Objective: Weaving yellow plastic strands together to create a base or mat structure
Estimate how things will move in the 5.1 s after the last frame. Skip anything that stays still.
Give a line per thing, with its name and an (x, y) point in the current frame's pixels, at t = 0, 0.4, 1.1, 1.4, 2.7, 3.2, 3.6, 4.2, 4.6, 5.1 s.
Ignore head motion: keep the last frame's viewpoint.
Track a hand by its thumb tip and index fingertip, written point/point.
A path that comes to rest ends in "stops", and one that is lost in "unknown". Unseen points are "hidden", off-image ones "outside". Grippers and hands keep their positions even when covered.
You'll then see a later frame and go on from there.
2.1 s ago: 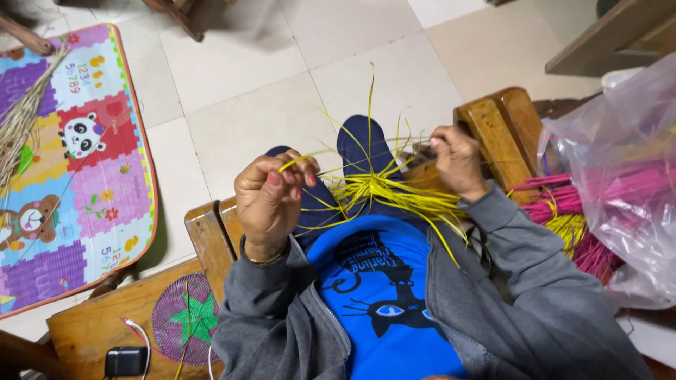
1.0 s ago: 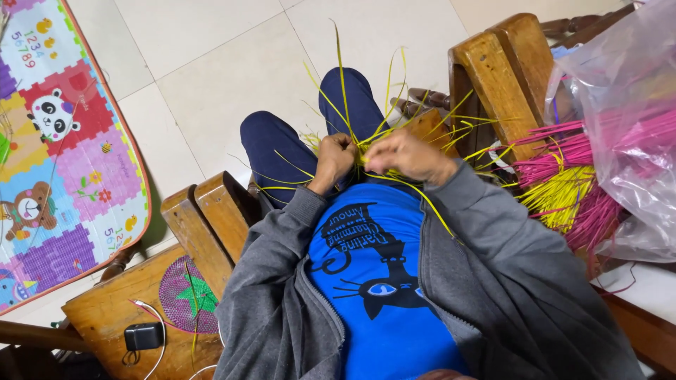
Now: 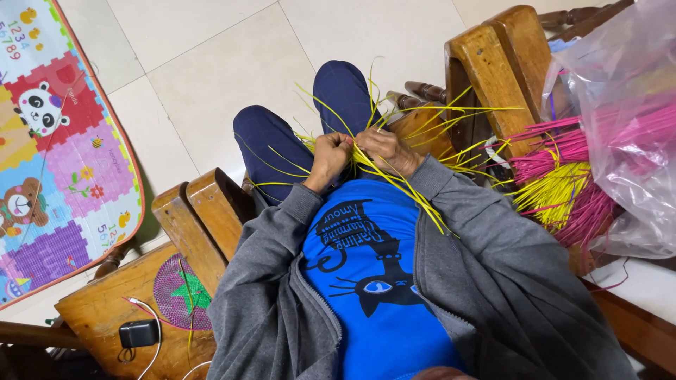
left hand: (348, 143)/(355, 143) (356, 144)/(354, 145) (353, 148)/(354, 157) (351, 139)/(356, 148) (355, 146)/(354, 143) (359, 147)/(358, 136) (360, 147)/(355, 142) (358, 149)/(356, 140) (361, 151)/(356, 139) (350, 134)/(353, 135)
right hand: (359, 143)/(351, 145) (357, 131)/(360, 130) (361, 163)/(368, 168) (357, 167)/(367, 166) (357, 163)/(369, 156) (368, 150)/(369, 139) (369, 155)/(366, 144) (377, 143)/(375, 136) (376, 146)/(372, 141) (367, 153)/(370, 143)

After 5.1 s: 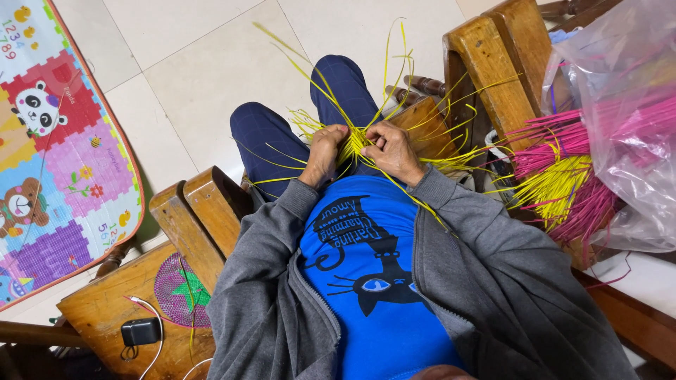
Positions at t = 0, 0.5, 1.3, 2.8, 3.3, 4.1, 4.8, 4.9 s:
left hand: (347, 128)/(351, 130) (352, 136)/(355, 134) (352, 138)/(356, 142) (352, 146)/(355, 149) (348, 148)/(350, 153) (345, 145)/(346, 146) (351, 144)/(353, 145) (350, 143)/(353, 143)
right hand: (364, 147)/(367, 137) (365, 147)/(363, 147) (360, 101)/(359, 103) (357, 137)/(356, 139) (363, 163)/(376, 151) (355, 136)/(344, 127) stops

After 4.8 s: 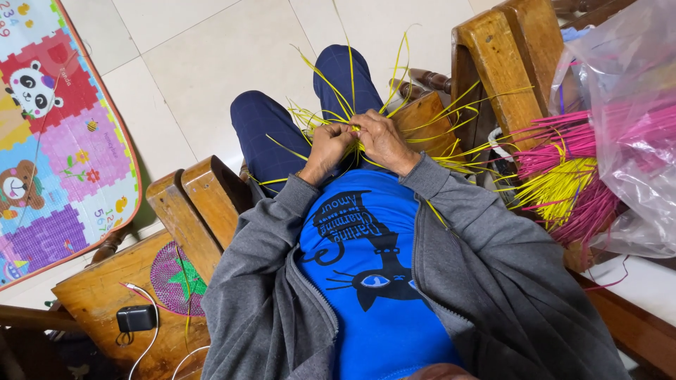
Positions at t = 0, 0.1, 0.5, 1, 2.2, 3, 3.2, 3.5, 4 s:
right hand: (359, 131)/(347, 119) (357, 131)/(347, 120) (353, 134)/(350, 129) (383, 167)/(382, 172) (363, 124)/(357, 109) (374, 130)/(370, 130) (364, 124)/(356, 118) (361, 138)/(360, 140) (363, 152)/(364, 154)

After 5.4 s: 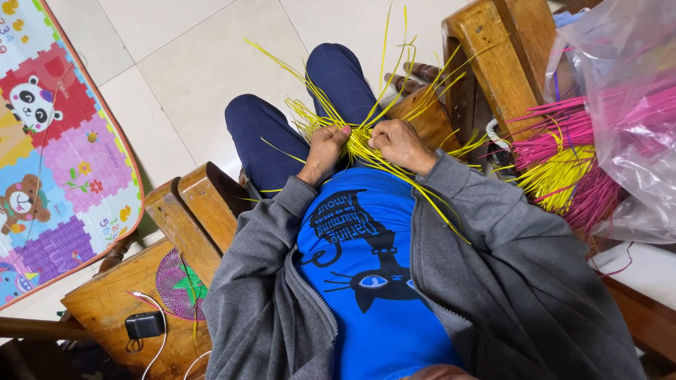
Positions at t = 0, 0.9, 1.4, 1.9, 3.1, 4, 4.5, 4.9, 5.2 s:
yellow woven strand piece: (358, 139) (349, 143) (346, 144) (343, 142) (350, 139) stops
single yellow strand: hidden hidden hidden hidden hidden (340, 128) (348, 122) (341, 105) (307, 107)
left hand: (347, 127)/(345, 141) (355, 138)/(343, 151) (349, 135)/(335, 148) (343, 128)/(337, 135) (350, 147)/(357, 149) (325, 149)/(333, 150) (328, 167)/(336, 168) (261, 193)/(274, 190) (174, 211)/(187, 208)
right hand: (375, 137)/(370, 141) (456, 119)/(461, 118) (521, 179)/(519, 184) (526, 179)/(530, 184) (363, 136)/(363, 140) (353, 117)/(346, 111) (366, 99)/(348, 96) (425, 44)/(421, 47) (445, 33)/(442, 33)

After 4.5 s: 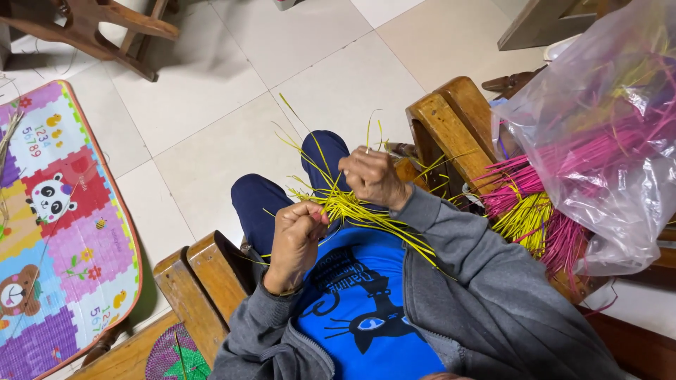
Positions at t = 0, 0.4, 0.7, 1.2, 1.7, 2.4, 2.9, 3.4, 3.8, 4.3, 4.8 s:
single yellow strand: (336, 184) (330, 173) (303, 175) (320, 159) (302, 161) (240, 176) (213, 187) (220, 200) (255, 209) (297, 205) (332, 168)
left hand: (322, 220)/(329, 220) (268, 238)/(278, 235) (197, 253)/(209, 249) (341, 200)/(346, 201) (321, 191)/(322, 190) (239, 176)/(241, 173) (190, 179)/(192, 175) (159, 186)/(160, 182) (238, 178)/(237, 174) (336, 212)/(336, 214) (274, 204)/(276, 204)
right hand: (349, 166)/(335, 165) (393, 127)/(390, 129) (407, 119)/(405, 119) (332, 185)/(330, 179) (329, 199)/(326, 202) (350, 231)/(342, 237) (369, 231)/(362, 237) (382, 231)/(376, 238) (379, 196)/(371, 198) (334, 188)/(331, 188) (389, 129)/(387, 140)

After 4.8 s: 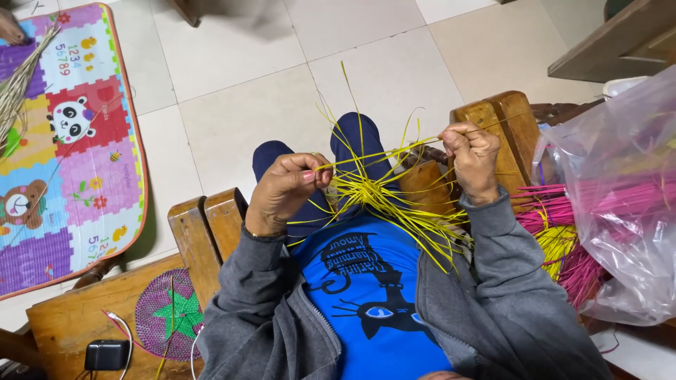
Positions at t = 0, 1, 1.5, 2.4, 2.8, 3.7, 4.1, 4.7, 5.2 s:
left hand: (317, 176)/(318, 177) (364, 170)/(364, 157) (360, 180)/(361, 183) (363, 186)/(363, 189) (361, 188)/(364, 189) (362, 182)/(364, 186) (362, 184)/(364, 184) (365, 188)/(368, 187) (363, 185)/(366, 188)
right hand: (446, 127)/(440, 139) (373, 166)/(364, 166) (376, 186)/(384, 181) (374, 184)/(366, 177) (372, 180)/(363, 181) (376, 182)/(369, 176) (372, 180)/(365, 174) (369, 184)/(369, 179) (375, 187)/(368, 189)

